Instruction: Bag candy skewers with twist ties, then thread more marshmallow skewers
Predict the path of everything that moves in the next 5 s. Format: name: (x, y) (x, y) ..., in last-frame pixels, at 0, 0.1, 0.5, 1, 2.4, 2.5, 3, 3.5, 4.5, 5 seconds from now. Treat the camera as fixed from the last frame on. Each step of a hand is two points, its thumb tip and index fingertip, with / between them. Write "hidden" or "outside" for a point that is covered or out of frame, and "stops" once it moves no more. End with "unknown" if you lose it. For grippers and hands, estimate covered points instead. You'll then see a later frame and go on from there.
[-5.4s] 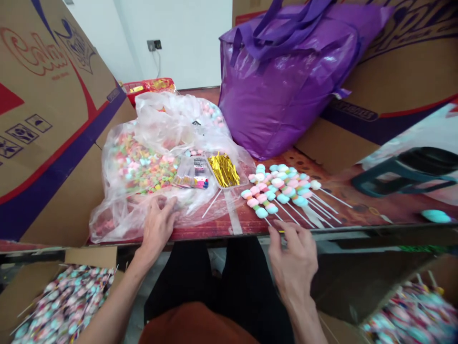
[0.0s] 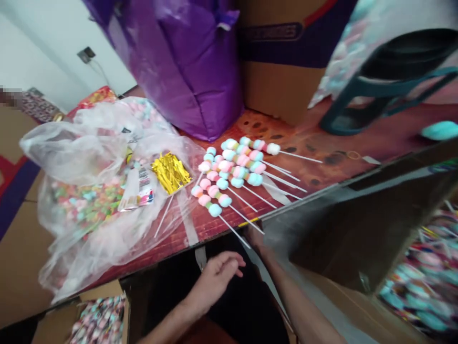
pastel marshmallow skewer: (205, 201) (205, 201) (205, 201) (205, 201) (205, 201) (205, 201) (206, 207) (197, 246) (193, 250) (190, 249)
clear printed candy bag: (145, 184) (145, 184) (145, 184) (132, 195) (165, 261) (166, 256) (149, 236) (152, 235) (143, 239) hidden
left hand: (242, 258)/(247, 262) (235, 269)/(243, 274) (137, 206)/(141, 204) (131, 198)/(136, 199) (149, 252)/(156, 252) (145, 248)/(151, 248) (132, 229)/(139, 235) (134, 227)/(143, 232) (123, 233)/(136, 234) unknown

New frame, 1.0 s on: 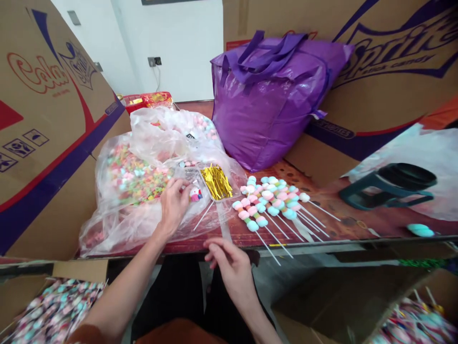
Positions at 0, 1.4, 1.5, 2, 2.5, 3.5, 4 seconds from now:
pastel marshmallow skewer: (244, 215) (244, 215) (244, 215) (249, 219) (241, 247) (232, 251) (229, 249)
clear printed candy bag: (193, 185) (221, 250) (221, 245) (204, 224) (208, 224) (202, 225) hidden
left hand: (192, 188)/(194, 190) (213, 236)/(208, 240) (210, 232)/(205, 235) (194, 213)/(191, 221) (199, 212)/(195, 219) (192, 213)/(189, 219) unknown
right hand: (209, 244)/(204, 243) (246, 250)/(236, 268) (255, 249)/(242, 264) (265, 244)/(260, 245) (266, 274)/(261, 276) (250, 277)/(249, 279) (247, 273)/(247, 275)

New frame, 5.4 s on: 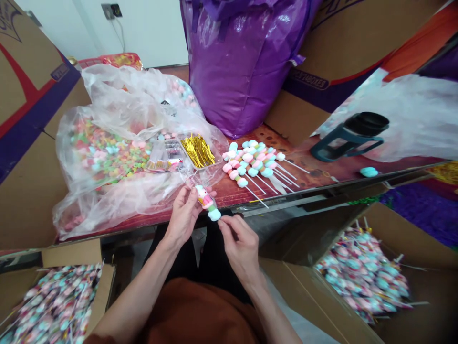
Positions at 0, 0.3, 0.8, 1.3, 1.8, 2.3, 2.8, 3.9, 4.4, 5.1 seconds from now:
pastel marshmallow skewer: (208, 204) (205, 196) (194, 185) (181, 182) (161, 173) (166, 167) (183, 171) (208, 183) (200, 180) (201, 233)
clear printed candy bag: (197, 190) (201, 191) (195, 186) (182, 183) (163, 172) (168, 166) (185, 171) (209, 183) (201, 179) (199, 234)
gold twist tie: hidden hidden hidden hidden hidden hidden (175, 190) hidden (203, 203) (213, 219)
left hand: (200, 188)/(199, 187) (204, 189)/(205, 188) (208, 197)/(209, 195) (198, 201)/(204, 201) (166, 188)/(171, 190) (169, 184)/(167, 186) (183, 186)/(178, 188) (203, 196)/(202, 202) (202, 200)/(198, 202) (196, 194)/(213, 213)
right hand: (225, 221)/(218, 224) (221, 214)/(215, 215) (210, 214)/(207, 228) (201, 205)/(200, 217) (200, 160)/(199, 163) (207, 156)/(203, 157) (183, 190)/(187, 192) (207, 201)/(209, 209) (210, 205)/(201, 203) (225, 210)/(220, 218)

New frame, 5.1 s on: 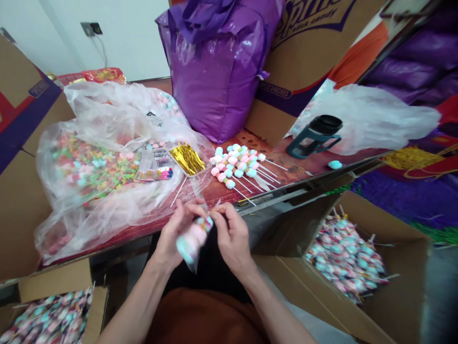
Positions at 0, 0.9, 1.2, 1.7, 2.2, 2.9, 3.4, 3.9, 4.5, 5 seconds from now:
pastel marshmallow skewer: (194, 236) (296, 209) hidden hidden hidden hidden hidden hidden hidden hidden
clear printed candy bag: (193, 238) (296, 208) hidden hidden hidden hidden hidden hidden hidden hidden
gold twist tie: (205, 222) (285, 230) hidden hidden hidden hidden hidden hidden hidden hidden
pastel marshmallow skewer: (222, 178) (222, 178) (222, 178) (222, 178) (222, 178) (222, 178) (222, 178) (228, 194) (216, 215) (214, 216)
clear printed candy bag: hidden hidden (159, 171) (193, 198) (200, 206) (200, 208) (198, 198) (183, 196) (182, 200) (178, 197)
left hand: (187, 199)/(204, 216) (183, 177)/(186, 178) (160, 162)/(157, 161) (191, 203)/(189, 204) (195, 204)/(191, 206) (195, 199)/(191, 208) (187, 187)/(183, 196) (174, 184)/(175, 193) (167, 188)/(169, 198) (166, 185)/(168, 196)
right hand: (216, 212)/(212, 220) (289, 234)/(284, 236) (300, 229)/(300, 233) (194, 210)/(194, 205) (205, 208)/(201, 217) (225, 202)/(227, 220) (238, 189)/(236, 197) (248, 211)/(244, 214) (244, 228)/(241, 229) (239, 235)/(235, 235)

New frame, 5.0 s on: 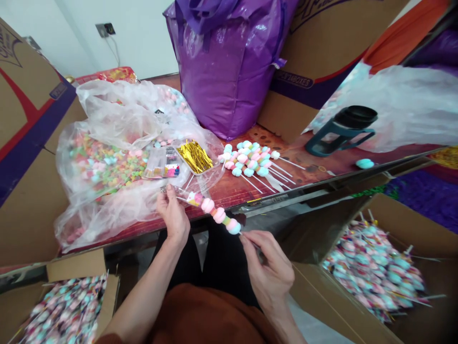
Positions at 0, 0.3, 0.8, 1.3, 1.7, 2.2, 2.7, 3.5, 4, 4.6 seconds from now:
pastel marshmallow skewer: (220, 216) (219, 219) (219, 218) (221, 215) (213, 223) (227, 213) (220, 213) (222, 211) (221, 214) (219, 215)
clear printed candy bag: (183, 196) (185, 198) (186, 199) (185, 196) (190, 199) (187, 195) (187, 196) (193, 197) (194, 197) (190, 195)
left hand: (171, 183)/(173, 194) (171, 185)/(174, 196) (173, 186)/(174, 195) (175, 185)/(175, 196) (179, 184)/(178, 192) (175, 183)/(174, 189) (173, 184)/(175, 190) (184, 187)/(182, 191) (182, 187)/(185, 193) (196, 190)/(190, 196)
right hand: (245, 238)/(241, 237) (246, 237)/(242, 237) (243, 235)/(240, 235) (244, 233)/(242, 234) (240, 234)/(236, 236) (242, 232)/(243, 232) (238, 233)/(238, 235) (239, 235)/(236, 236) (237, 233)/(238, 236) (239, 239)/(233, 239)

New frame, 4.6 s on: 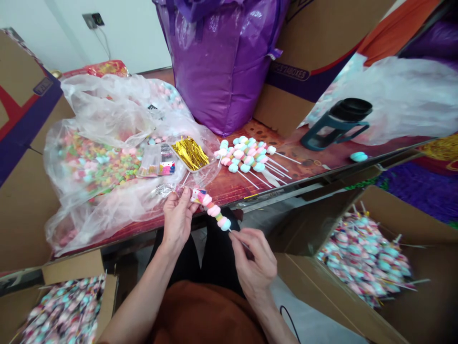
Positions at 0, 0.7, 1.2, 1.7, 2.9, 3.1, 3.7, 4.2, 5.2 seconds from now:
pastel marshmallow skewer: (215, 212) (213, 209) (210, 204) (205, 201) (203, 202) (203, 203) (194, 198) (193, 197) (160, 198)
clear printed candy bag: (186, 193) (192, 193) (195, 190) (194, 191) (194, 193) (194, 195) (191, 196) (192, 196) (160, 197)
left hand: (191, 188)/(186, 194) (205, 193)/(201, 192) (201, 189)/(204, 194) (204, 191)/(209, 197) (193, 183)/(194, 190) (190, 181)/(192, 189) (196, 187)/(198, 191) (200, 195)/(202, 196) (169, 206)/(180, 200)
right hand: (236, 236)/(230, 236) (236, 228)/(229, 229) (228, 222)/(224, 226) (225, 220)/(217, 226) (220, 220)/(214, 227) (222, 221)/(216, 229) (212, 219)/(206, 222) (201, 224)/(201, 240) (173, 211)/(176, 231)

